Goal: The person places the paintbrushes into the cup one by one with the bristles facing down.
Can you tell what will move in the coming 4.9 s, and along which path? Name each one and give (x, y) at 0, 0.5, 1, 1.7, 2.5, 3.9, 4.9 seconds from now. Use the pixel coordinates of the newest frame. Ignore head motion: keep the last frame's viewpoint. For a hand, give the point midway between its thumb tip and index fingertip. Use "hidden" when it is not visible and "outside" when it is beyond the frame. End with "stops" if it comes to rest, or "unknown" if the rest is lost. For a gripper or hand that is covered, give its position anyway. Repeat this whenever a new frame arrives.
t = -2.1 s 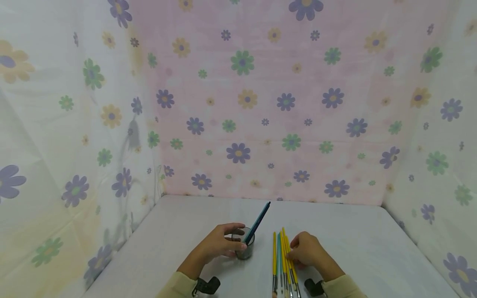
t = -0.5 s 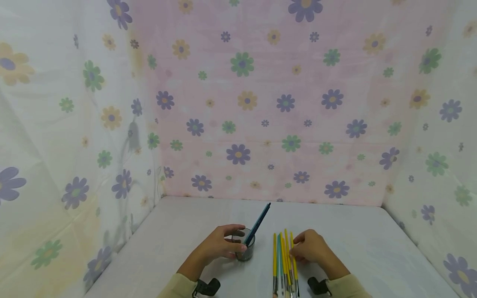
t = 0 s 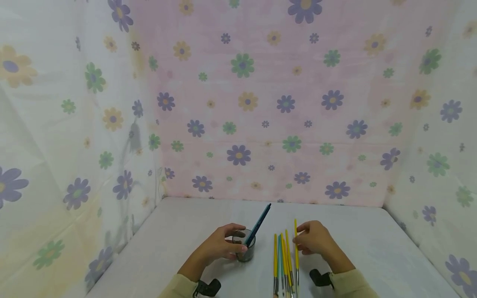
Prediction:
thin yellow paintbrush: (297, 251) (293, 236) (288, 226) (281, 212) (263, 224) (258, 230) (258, 230)
right hand: (290, 236) (288, 219) (286, 211) (282, 202) (263, 214) (257, 224) (273, 231)

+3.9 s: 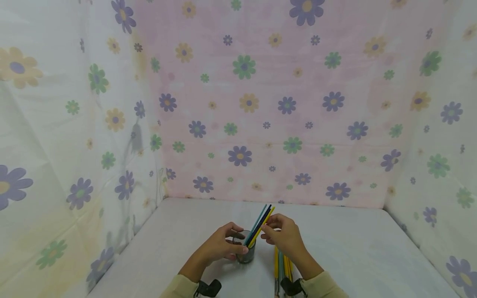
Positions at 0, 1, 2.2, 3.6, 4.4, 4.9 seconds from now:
yellow paintbrush: (291, 267) (291, 267) (291, 267) (288, 261) (288, 259) (288, 243)
right hand: (258, 224) (274, 232) (286, 250) (282, 251) (283, 248) (283, 235)

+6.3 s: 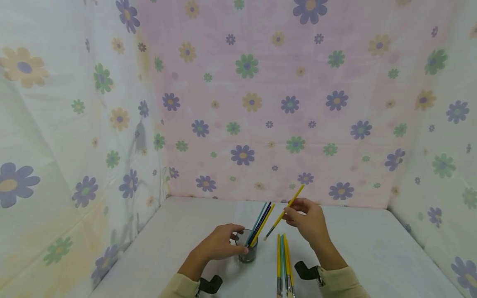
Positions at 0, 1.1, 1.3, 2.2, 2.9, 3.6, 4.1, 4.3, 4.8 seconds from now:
yellow paintbrush: (284, 213) (265, 223) (263, 226) stops
right hand: (280, 205) (261, 219) (259, 221) (259, 225) (269, 223) (286, 227) (286, 238) (287, 243) (284, 249)

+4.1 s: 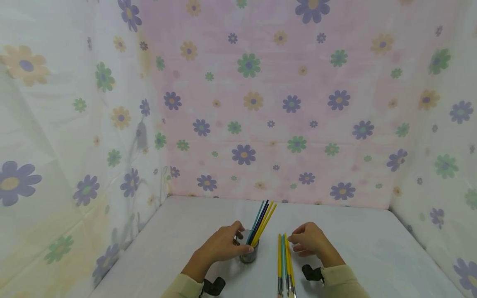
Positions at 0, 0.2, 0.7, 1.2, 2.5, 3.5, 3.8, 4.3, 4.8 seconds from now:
slender yellow paintbrush: (291, 264) (291, 264) (291, 264) (290, 264) (291, 264) (294, 263) (295, 261) (297, 253) (297, 241)
right hand: (287, 238) (288, 242) (285, 249) (284, 251) (283, 251) (286, 247) (286, 243) (290, 233) (295, 221)

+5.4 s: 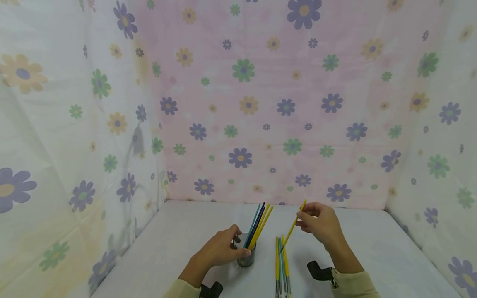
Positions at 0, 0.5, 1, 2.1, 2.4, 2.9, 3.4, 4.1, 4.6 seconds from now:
slender yellow paintbrush: (292, 228) (288, 219) (279, 219) (261, 234) stops
right hand: (293, 212) (292, 206) (283, 207) (263, 222) (260, 225) (262, 224) (271, 217) (283, 224) (284, 241)

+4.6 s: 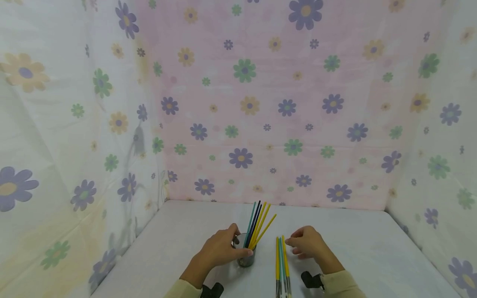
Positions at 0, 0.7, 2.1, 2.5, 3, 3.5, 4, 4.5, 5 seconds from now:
thick yellow paintbrush: (287, 267) (287, 266) (295, 252) (297, 240) (295, 226) (293, 215) (282, 216) (269, 224) (263, 232)
right hand: (285, 241) (281, 254) (289, 239) (292, 228) (291, 218) (289, 209) (277, 212) (266, 220) (259, 229)

